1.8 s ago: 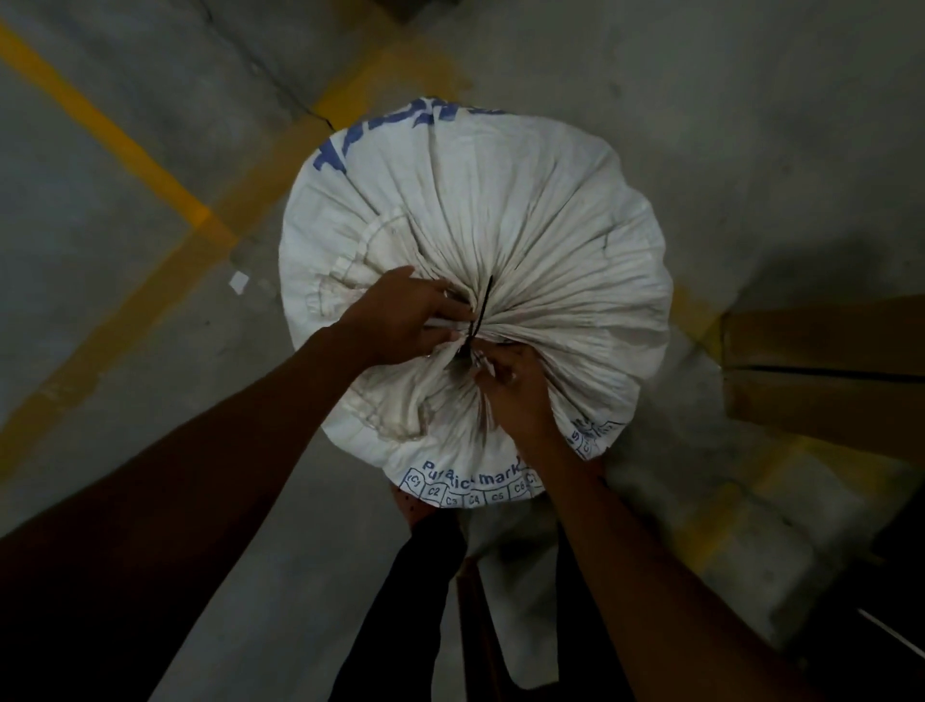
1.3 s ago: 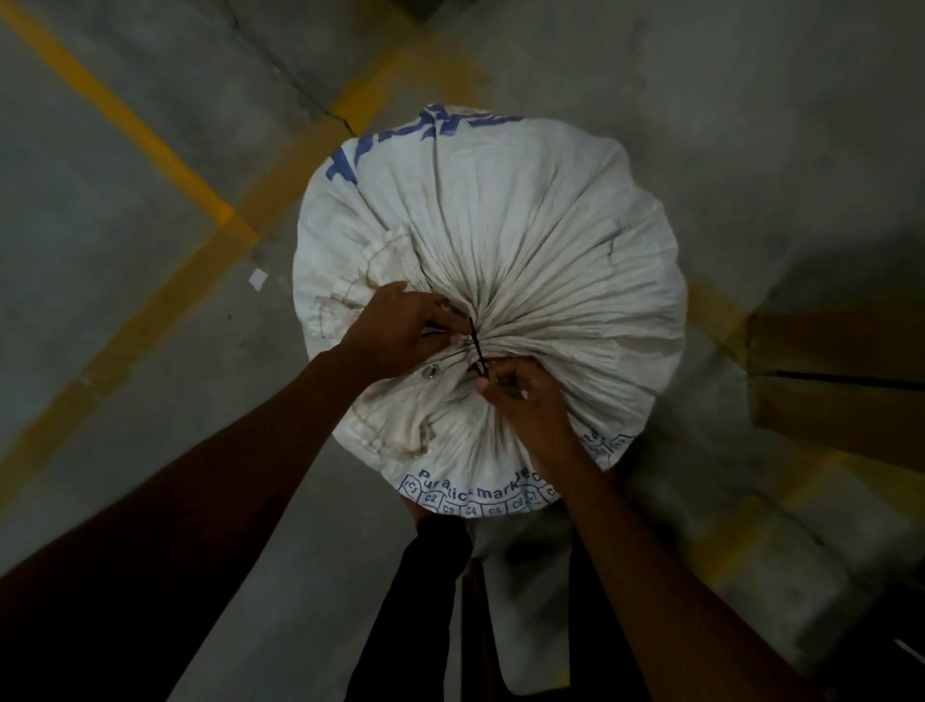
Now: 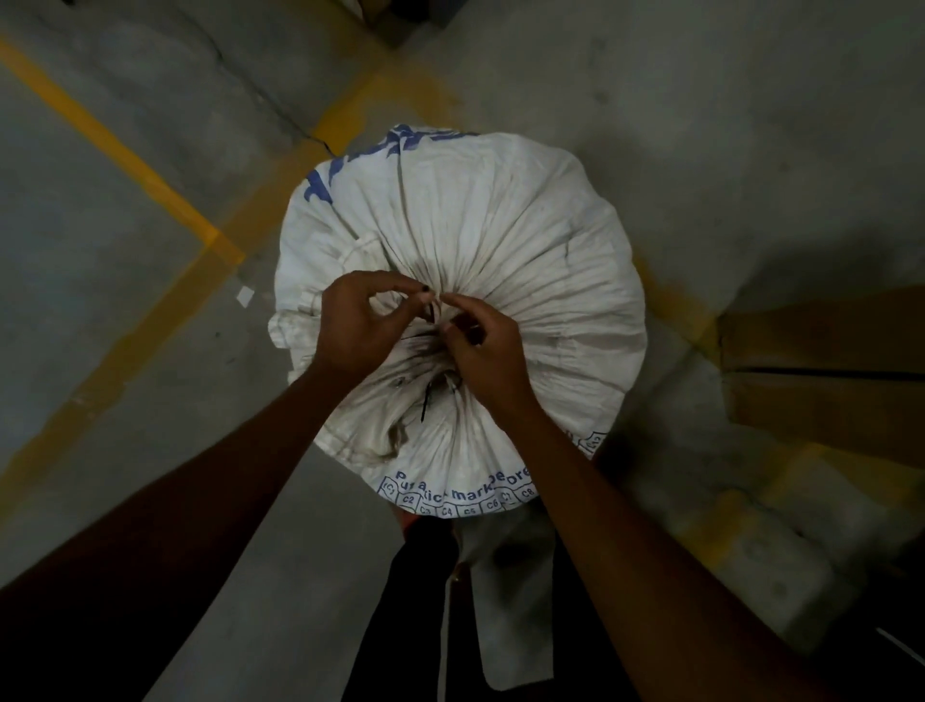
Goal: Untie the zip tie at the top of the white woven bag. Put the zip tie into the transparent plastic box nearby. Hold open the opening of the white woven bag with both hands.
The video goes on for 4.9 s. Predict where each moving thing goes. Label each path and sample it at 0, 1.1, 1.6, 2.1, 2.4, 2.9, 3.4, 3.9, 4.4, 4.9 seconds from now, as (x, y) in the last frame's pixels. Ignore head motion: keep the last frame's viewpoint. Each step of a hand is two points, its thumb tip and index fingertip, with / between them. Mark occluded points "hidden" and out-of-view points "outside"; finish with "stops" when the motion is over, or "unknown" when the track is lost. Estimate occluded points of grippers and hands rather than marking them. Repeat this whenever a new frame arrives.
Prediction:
black zip tie: (437, 336) (465, 298) (647, 319) outside outside outside outside outside hidden hidden
left hand: (427, 289)/(427, 295) (426, 252)/(421, 258) (591, 270)/(584, 265) outside outside outside outside (764, 235)/(798, 127) (392, 348)/(348, 272) (289, 391)/(230, 328)
right hand: (449, 325)/(442, 303) (519, 311)/(503, 305) (668, 278)/(670, 251) outside outside outside outside outside (502, 343)/(473, 245) (345, 332)/(281, 279)

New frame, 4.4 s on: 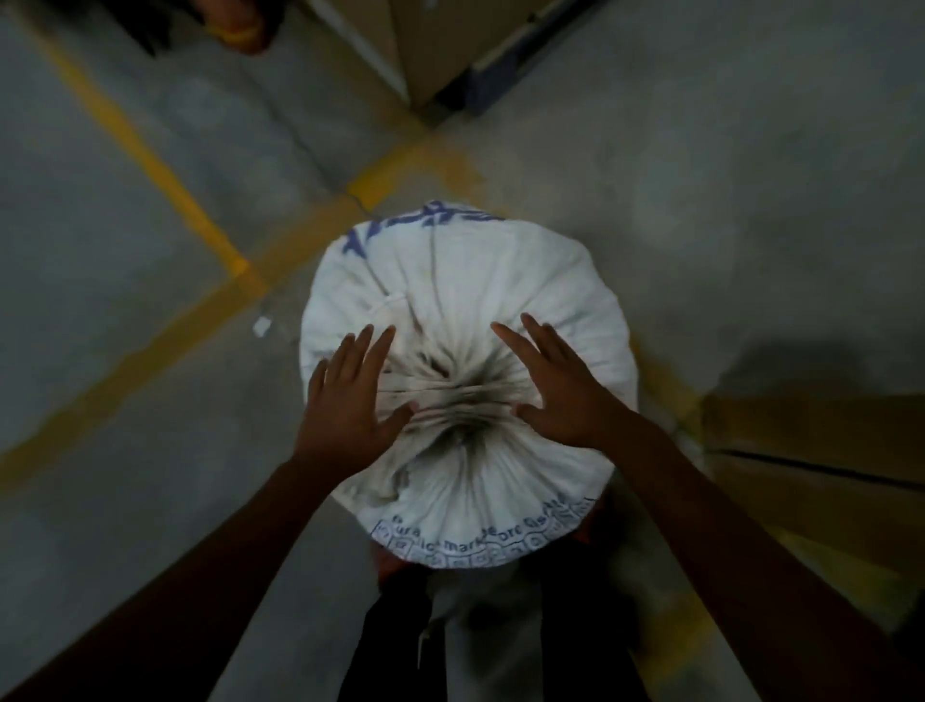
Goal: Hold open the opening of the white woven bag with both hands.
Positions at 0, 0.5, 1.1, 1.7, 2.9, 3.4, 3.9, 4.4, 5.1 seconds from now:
left hand: (416, 400)/(386, 329) (318, 428)/(272, 365) (248, 438)/(198, 382) (256, 432)/(214, 379) (307, 418)/(295, 365) (358, 399)/(342, 346) (394, 400)/(378, 348) (426, 414)/(407, 357) (485, 451)/(475, 412)
right hand: (513, 407)/(499, 321) (375, 381)/(325, 327) (278, 373)/(348, 371) (323, 382)/(354, 380) (457, 427)/(438, 360) (500, 462)/(445, 382) (480, 428)/(463, 394) (506, 483)/(517, 442) (528, 479)/(558, 452)

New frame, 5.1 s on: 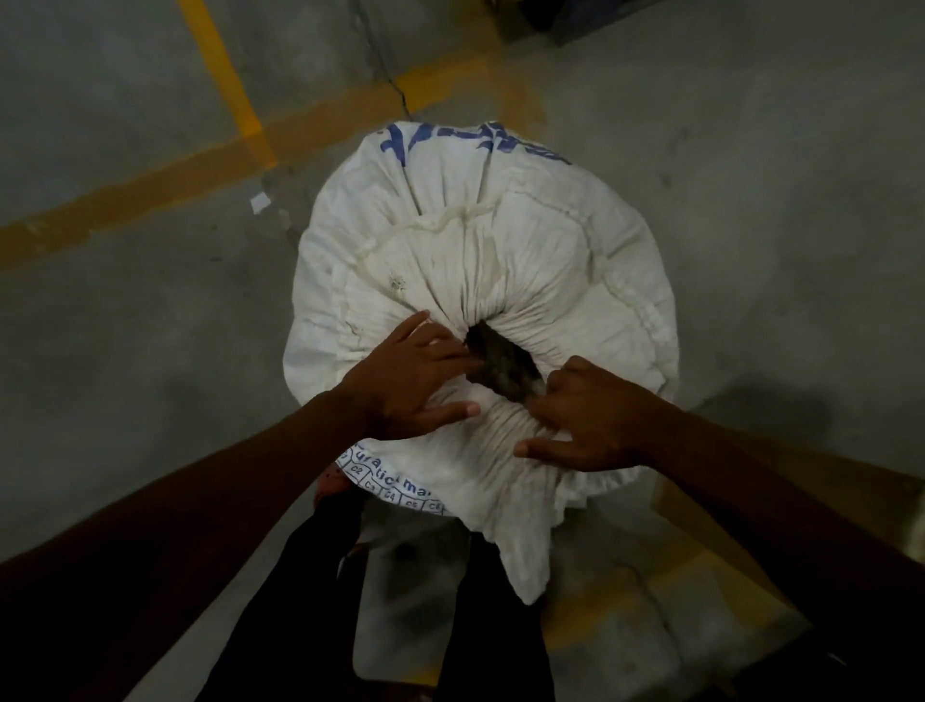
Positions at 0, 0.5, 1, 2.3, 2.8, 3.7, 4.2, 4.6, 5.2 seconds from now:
white woven bag: (484, 336) (492, 337) (484, 332) (501, 315) (497, 317) (494, 318) (492, 328) stops
left hand: (476, 403)/(475, 360) (468, 419)/(453, 397) (470, 441)/(437, 420) (509, 309)/(489, 238) (528, 286)/(508, 289) (466, 382)/(441, 382) (455, 460)/(454, 435) (438, 474)/(434, 445) (479, 329)/(482, 307)
right hand: (518, 445)/(551, 426) (531, 461)/(512, 402) (512, 512)/(525, 465) (611, 339)/(616, 309) (664, 268)/(640, 268) (543, 386)/(548, 391) (502, 472)/(517, 454) (511, 482)/(521, 454) (554, 341)/(531, 339)

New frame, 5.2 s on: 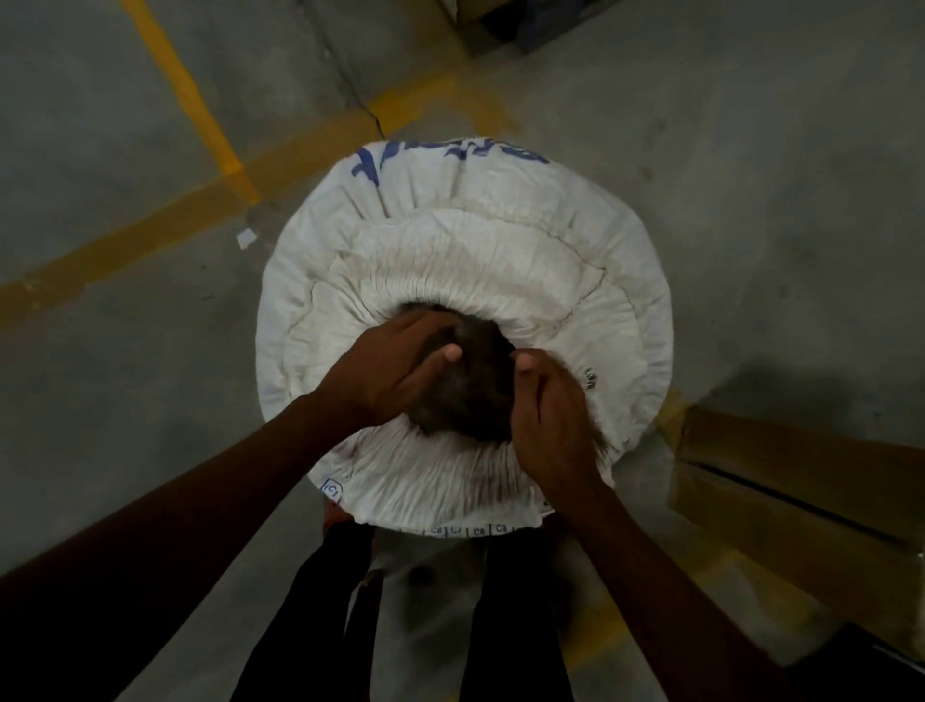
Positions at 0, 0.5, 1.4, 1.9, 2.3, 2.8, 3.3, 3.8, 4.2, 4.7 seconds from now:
left hand: (454, 345)/(458, 323) (453, 280)/(433, 216) (464, 145)/(447, 186) (461, 213)/(424, 200) (425, 269)/(388, 283) (412, 249)/(403, 269) (420, 274)/(370, 259) (415, 325)/(358, 298) (377, 381)/(325, 326) (438, 420)/(426, 394)
right hand: (530, 351)/(511, 350) (524, 307)/(563, 256) (542, 119)/(521, 181) (541, 183)/(575, 205) (531, 267)/(570, 287) (638, 298)/(610, 322) (625, 285)/(614, 328) (499, 331)/(590, 319) (567, 401)/(601, 353) (465, 391)/(482, 388)

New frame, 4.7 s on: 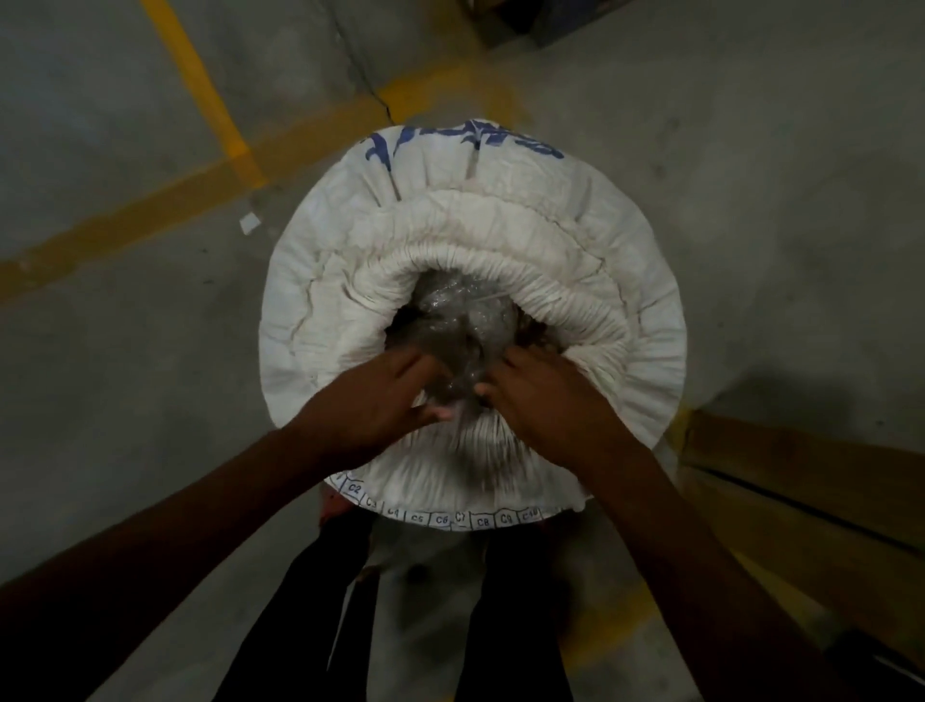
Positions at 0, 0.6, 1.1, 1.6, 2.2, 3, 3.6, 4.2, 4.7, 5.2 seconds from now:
white woven bag: (471, 326) (471, 340) (470, 339) (470, 334) (472, 312) (477, 239) (476, 265) (475, 319) (469, 347) (469, 346)
left hand: (457, 407)/(441, 382) (435, 466)/(429, 435) (382, 510)/(349, 479) (448, 352)/(430, 297) (446, 194)/(426, 134) outside (406, 70)/(429, 78) (433, 416)/(381, 457) (373, 512)/(396, 500) (392, 541)/(396, 510)
right hand: (483, 380)/(499, 378) (478, 491)/(500, 471) (531, 544)/(580, 509) (565, 371)/(570, 334) (623, 168)/(569, 188) outside (653, 17)/(606, 44) (500, 386)/(505, 436) unknown

